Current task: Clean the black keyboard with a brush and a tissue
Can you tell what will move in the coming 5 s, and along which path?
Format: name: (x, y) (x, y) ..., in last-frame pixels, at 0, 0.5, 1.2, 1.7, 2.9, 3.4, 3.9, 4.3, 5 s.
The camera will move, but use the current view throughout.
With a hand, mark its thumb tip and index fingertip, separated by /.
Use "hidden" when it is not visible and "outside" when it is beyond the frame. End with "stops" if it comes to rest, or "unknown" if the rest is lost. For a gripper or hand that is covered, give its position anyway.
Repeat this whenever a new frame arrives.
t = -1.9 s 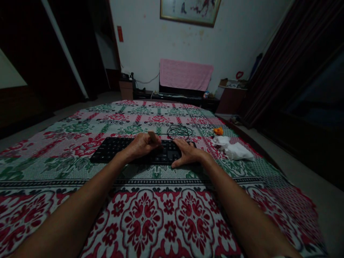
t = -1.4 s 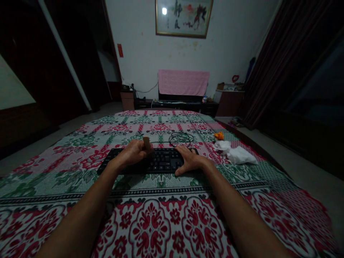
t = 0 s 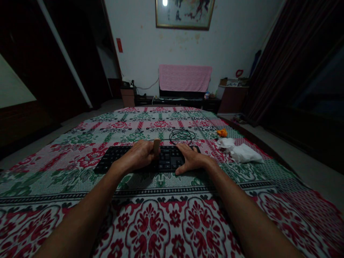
small wooden-handled brush: (156, 149) (156, 150) (154, 147) (155, 150) (148, 146) (146, 141) (148, 146) (153, 145) (151, 145)
left hand: (156, 155)/(157, 157) (156, 158)/(157, 160) (155, 155)/(158, 157) (154, 158)/(156, 159) (148, 156)/(150, 158) (150, 147)/(151, 148) (150, 151)/(150, 153) (155, 147)/(157, 148) (155, 145)/(157, 146)
right hand: (177, 176)/(174, 145) (177, 176)/(175, 145) (177, 176)/(174, 145) (177, 176)/(174, 145) (177, 177)/(174, 145) (169, 176)/(165, 146) (172, 179)/(166, 148) stops

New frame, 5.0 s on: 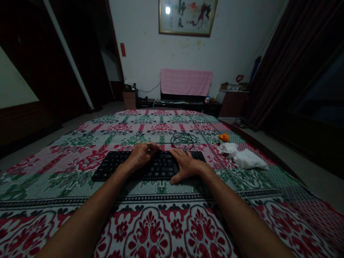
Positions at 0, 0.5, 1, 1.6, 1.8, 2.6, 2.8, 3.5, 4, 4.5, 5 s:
small wooden-handled brush: (153, 149) (145, 142) (138, 141) (133, 141) (135, 141) (138, 140) (142, 142) (140, 142) (134, 140) (129, 139) (120, 138)
left hand: (156, 149)/(159, 150) (149, 145)/(150, 146) (143, 145)/(144, 145) (137, 144)/(138, 144) (141, 141)/(140, 146) (142, 142)/(139, 148) (145, 143)/(142, 150) (145, 141)/(144, 149) (137, 141)/(135, 147) (131, 140)/(131, 146) (121, 139)/(121, 143)

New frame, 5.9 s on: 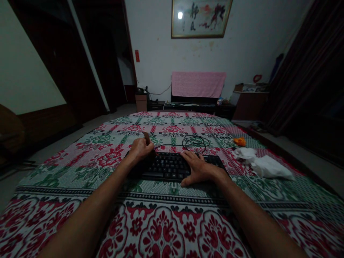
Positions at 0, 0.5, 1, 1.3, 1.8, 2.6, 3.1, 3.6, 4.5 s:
small wooden-handled brush: (149, 143) (135, 142) (143, 142) (147, 141) (157, 146) (160, 145) (159, 146) (157, 146) (146, 141)
left hand: (151, 144)/(149, 149) (138, 144)/(135, 148) unknown

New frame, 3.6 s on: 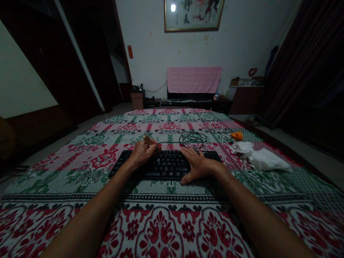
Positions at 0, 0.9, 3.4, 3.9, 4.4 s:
small wooden-handled brush: (152, 144) (141, 140) (125, 139) (129, 137) (119, 140)
left hand: (156, 144)/(156, 144) (145, 141)/(146, 143) (127, 139)/(128, 143) (133, 136)/(134, 135) (121, 141)/(122, 140)

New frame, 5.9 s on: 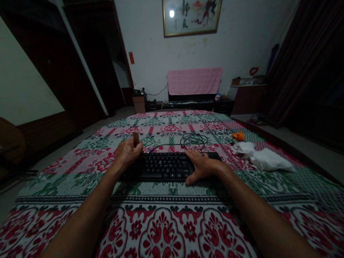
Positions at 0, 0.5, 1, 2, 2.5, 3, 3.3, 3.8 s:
small wooden-handled brush: (137, 144) (165, 146) (166, 147) (158, 143) (163, 147) (161, 147) (155, 144) (153, 149)
left hand: (142, 144)/(142, 148) (168, 145)/(169, 146) (167, 148)/(169, 147) (162, 143)/(162, 145) (166, 151)/(169, 150) (162, 150)/(167, 149) (157, 146)/(161, 145) (154, 150)/(158, 148)

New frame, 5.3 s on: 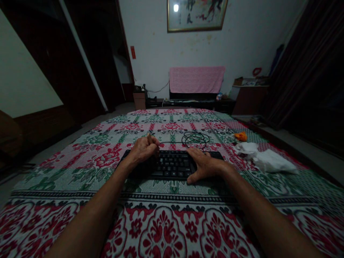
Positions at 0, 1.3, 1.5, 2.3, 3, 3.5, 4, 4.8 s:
small wooden-handled brush: (153, 144) (138, 137) (143, 141) (145, 143) (134, 138) (143, 143) (142, 142) (131, 138)
left hand: (154, 147)/(158, 147) (142, 137)/(142, 140) (147, 140)/(148, 138) (149, 140)/(150, 142) (136, 138)/(135, 140) (144, 144)/(146, 146) (142, 144)/(146, 144) (135, 138)/(131, 143)

